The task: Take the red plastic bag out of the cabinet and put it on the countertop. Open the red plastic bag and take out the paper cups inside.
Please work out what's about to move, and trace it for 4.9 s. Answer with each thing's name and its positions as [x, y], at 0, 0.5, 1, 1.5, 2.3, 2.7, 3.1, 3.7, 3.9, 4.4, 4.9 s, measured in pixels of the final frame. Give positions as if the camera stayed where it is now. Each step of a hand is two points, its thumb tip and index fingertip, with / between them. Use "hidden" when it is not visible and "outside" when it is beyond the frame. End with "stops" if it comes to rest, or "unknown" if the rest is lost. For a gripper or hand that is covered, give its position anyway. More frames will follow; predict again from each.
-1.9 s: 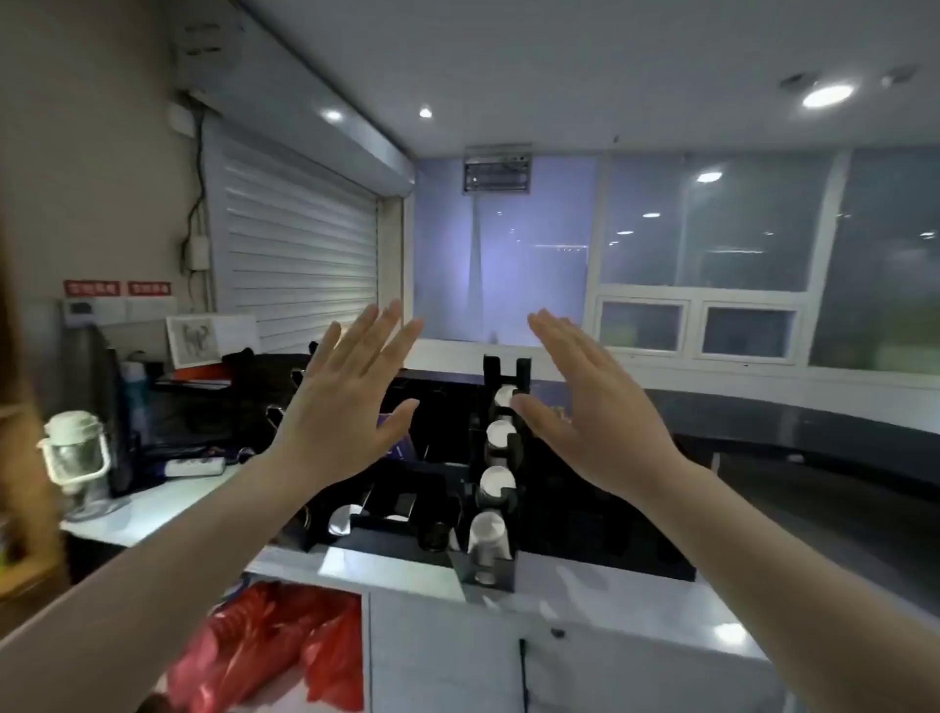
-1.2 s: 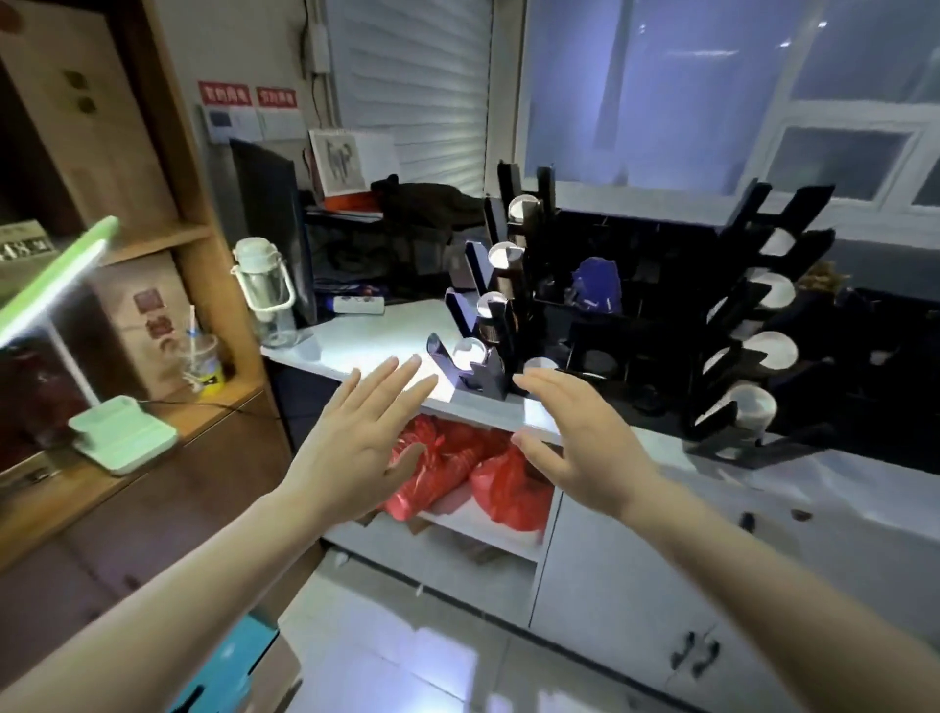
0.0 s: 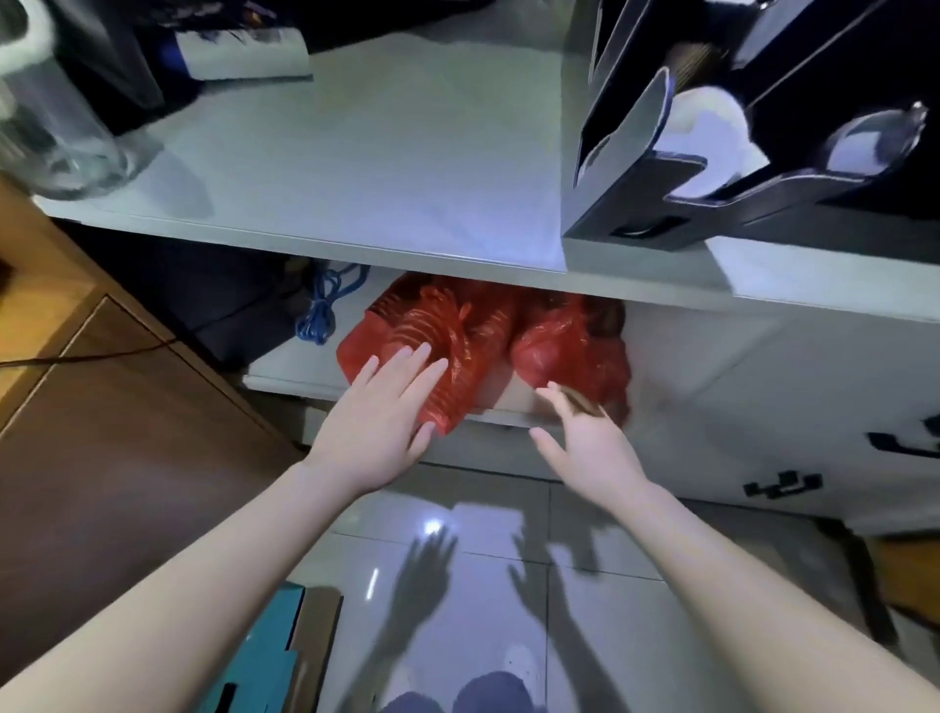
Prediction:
large red plastic bag of paper cups: [429, 345] [429, 345] [419, 353] [416, 365] [562, 501] outside outside outside outside outside outside
small red plastic bag of lids: [570, 353] [570, 353] [562, 337] [568, 373] [788, 606] outside hidden hidden hidden hidden hidden
left hand: [431, 421]/[441, 356] [460, 373]/[474, 330] [457, 355]/[464, 310] [464, 369]/[481, 355] [615, 511]/[661, 508] outside unknown
right hand: [534, 426]/[539, 385] [554, 384]/[560, 353] [540, 321]/[557, 287] [552, 389]/[540, 373] [831, 595]/[811, 549] outside unknown

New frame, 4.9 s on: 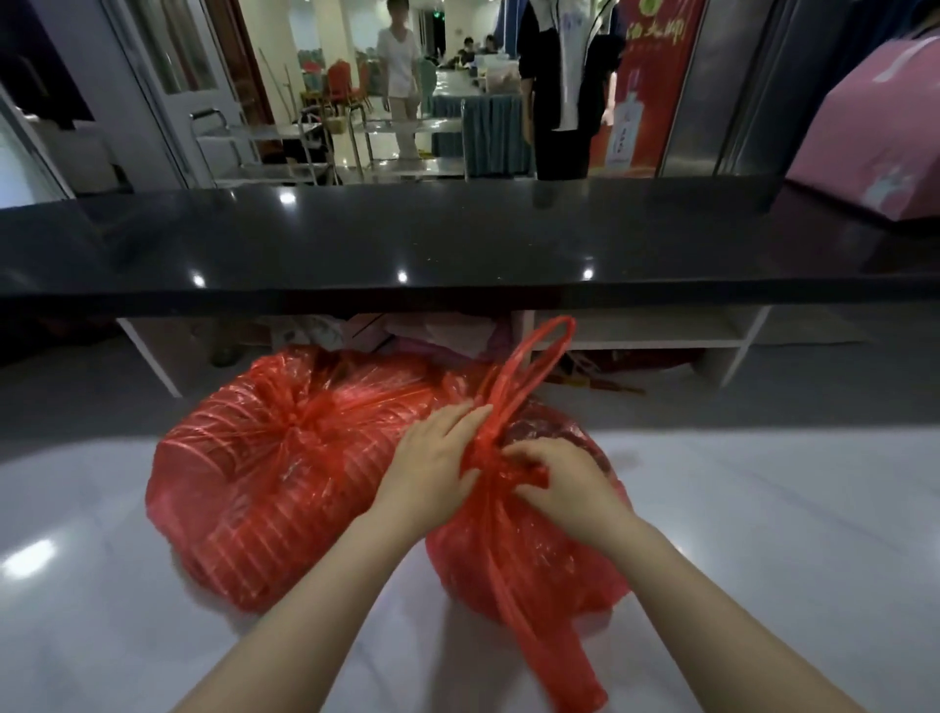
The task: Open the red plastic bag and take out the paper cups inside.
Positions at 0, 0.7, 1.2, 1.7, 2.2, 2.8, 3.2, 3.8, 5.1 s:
small red plastic bag of lids: [526, 522] [577, 501] [574, 500] [566, 512] [550, 508] [529, 516] [537, 487] [534, 468] [557, 519]
left hand: [474, 467]/[486, 409] [519, 453]/[518, 398] [476, 436]/[467, 422] [473, 459]/[526, 453] [462, 449]/[410, 374] [412, 481]/[467, 455] [430, 446]/[422, 354] [500, 419]/[534, 419] [495, 449]/[514, 404]
right hand: [511, 487]/[496, 451] [600, 463]/[592, 421] [731, 450]/[706, 445] [638, 482]/[601, 451] [680, 548]/[646, 520] [564, 508]/[558, 503] [676, 540]/[690, 493] [656, 441]/[636, 419] [652, 513]/[645, 490]

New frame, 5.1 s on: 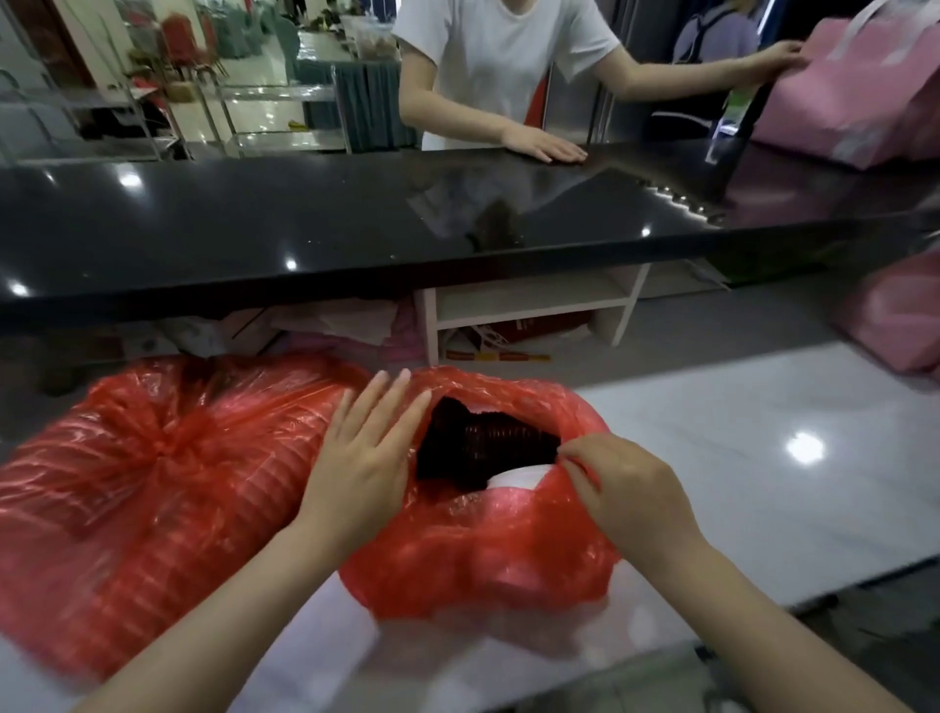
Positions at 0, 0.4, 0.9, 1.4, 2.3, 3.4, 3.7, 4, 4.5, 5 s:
large red plastic bag of paper cups: [154, 492] [154, 492] [154, 492] [154, 492] [186, 487] [188, 477] [199, 472] [196, 475] [186, 478] [184, 481]
small red plastic bag of lids: [482, 500] [492, 521] [494, 480] [509, 457] [518, 445] stops
left hand: [409, 440]/[423, 389] [432, 554]/[451, 420] [451, 455]/[437, 367] [339, 489]/[328, 398] [141, 525]/[116, 444] [100, 471]/[92, 442] [126, 436]/[138, 425] [123, 440]/[134, 437] [124, 426]/[122, 444] [130, 428]/[127, 450]
right hand: [569, 474]/[561, 454] [527, 587]/[535, 436] [549, 504]/[544, 396] [431, 472]/[430, 408] [178, 442]/[156, 418] [156, 461]/[169, 447] [146, 455]/[160, 437] [166, 461]/[181, 450] [175, 465]/[175, 466] [153, 440]/[167, 438]

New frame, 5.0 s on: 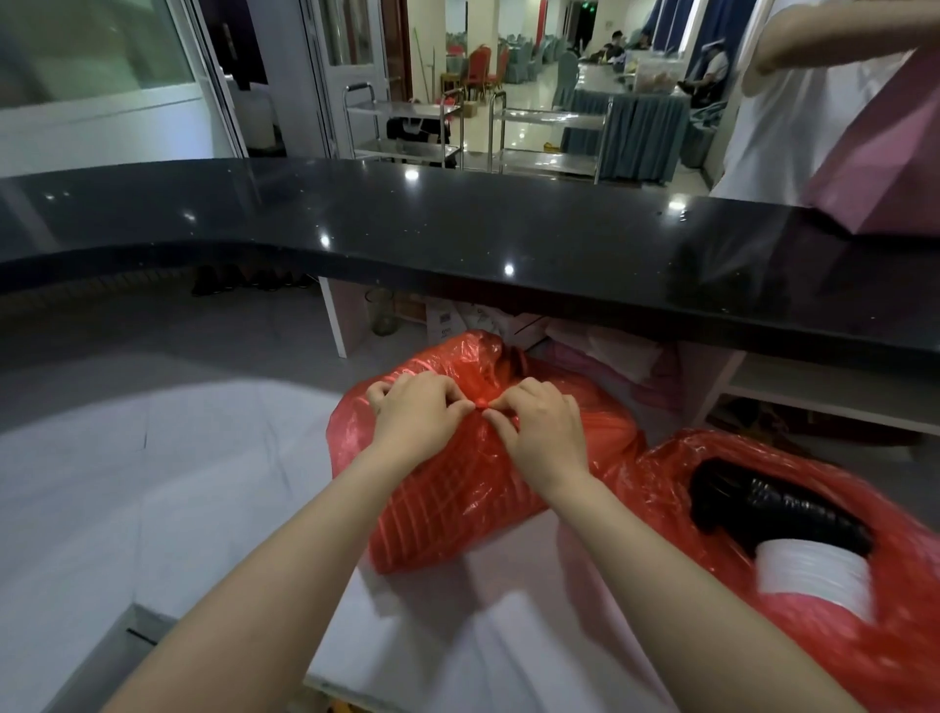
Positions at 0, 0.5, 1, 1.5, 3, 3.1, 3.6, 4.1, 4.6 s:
large red plastic bag of paper cups: [473, 445] [475, 453] [479, 460] [476, 460] [459, 451] [460, 455] [443, 452] [459, 467] [444, 452]
left hand: [471, 393]/[466, 410] [474, 389]/[470, 412] [501, 427]/[503, 410] [477, 390]/[481, 379] [380, 535]/[389, 519] [366, 558]/[378, 552] [294, 557]/[288, 555] [297, 482]/[310, 439] [345, 458]/[325, 408]
right hand: [485, 409]/[492, 411] [504, 430]/[508, 437] [503, 445]/[502, 450] [587, 465]/[573, 444] [521, 541]/[522, 533] [519, 549]/[522, 549] [500, 537]/[517, 545] [567, 510]/[563, 501] [595, 460]/[584, 447]

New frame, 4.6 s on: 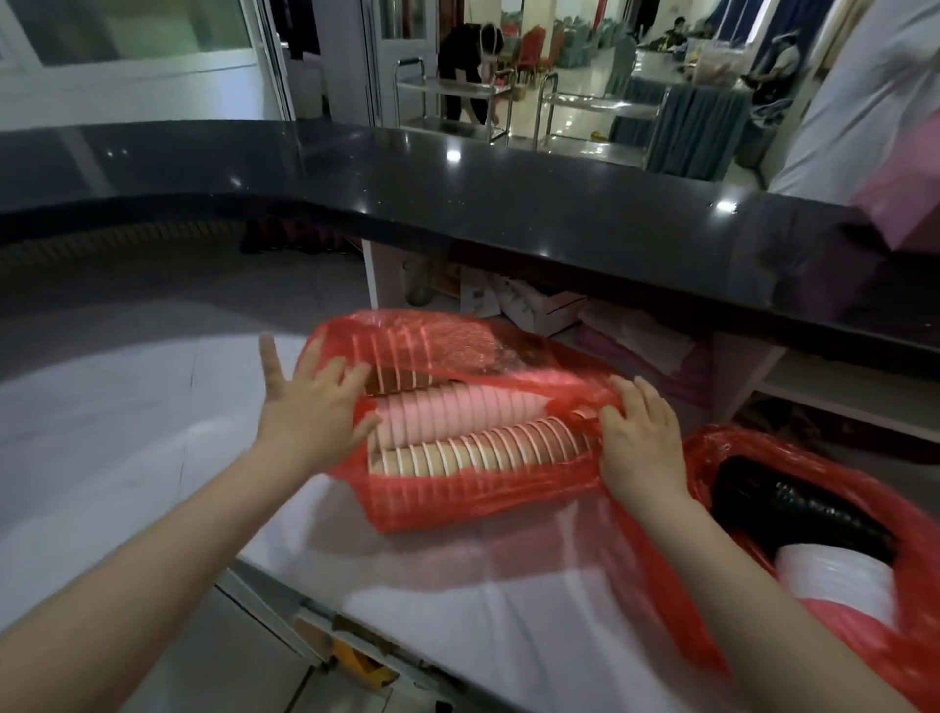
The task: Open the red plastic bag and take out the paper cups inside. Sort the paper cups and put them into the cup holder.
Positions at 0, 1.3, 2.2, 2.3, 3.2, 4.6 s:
stack of brown paper cups: [411, 357] [444, 332] [359, 266] [350, 275] [332, 306] outside
stack of black paper cups: hidden [507, 355] [464, 369] [469, 372] [445, 336] [36, 469]
left hand: [378, 411]/[362, 363] [443, 381]/[441, 321] [356, 289]/[332, 274] [346, 294]/[325, 280] [362, 320]/[329, 291] outside
right hand: [619, 441]/[609, 428] [497, 365]/[480, 322] [474, 362]/[437, 350] [470, 355]/[445, 344] [492, 350]/[499, 329] [4, 441]/[33, 366]

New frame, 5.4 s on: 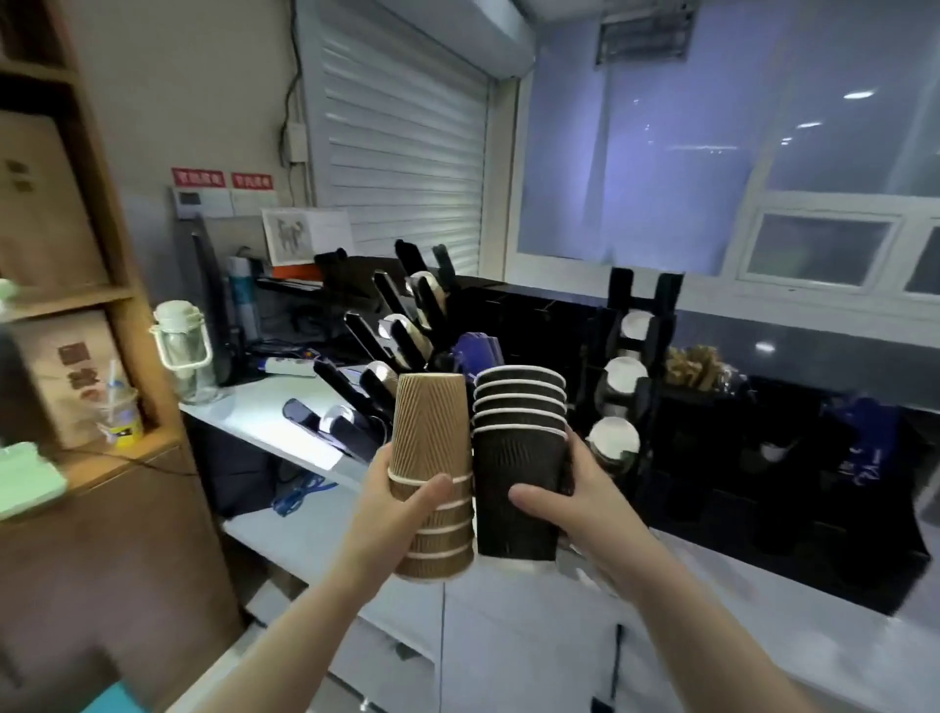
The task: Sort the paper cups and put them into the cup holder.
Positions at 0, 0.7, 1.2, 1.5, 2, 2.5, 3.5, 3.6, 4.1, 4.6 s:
stack of brown paper cups: [432, 475] [235, 388] [221, 359] [218, 358] [236, 373] [230, 336] [345, 343] [352, 348] [350, 351] [355, 346]
stack of black paper cups: [519, 463] [319, 385] [265, 369] [241, 353] [272, 382] [280, 386] [276, 361] stops
left hand: [451, 485]/[426, 442] [251, 393]/[236, 372] [227, 361]/[228, 346] [219, 362]/[231, 346] [238, 382]/[245, 360] [223, 348]/[247, 327] [339, 361]/[348, 327] [339, 365]/[346, 341] [343, 368]/[350, 357] [339, 365]/[350, 356]
right hand: [509, 503]/[535, 420] [342, 421]/[353, 378] [305, 373]/[302, 357] [285, 355]/[281, 342] [283, 385]/[302, 363] [301, 389]/[308, 383] [341, 354]/[344, 317] [344, 358]/[348, 322] [332, 356]/[347, 327] [351, 348]/[369, 321]

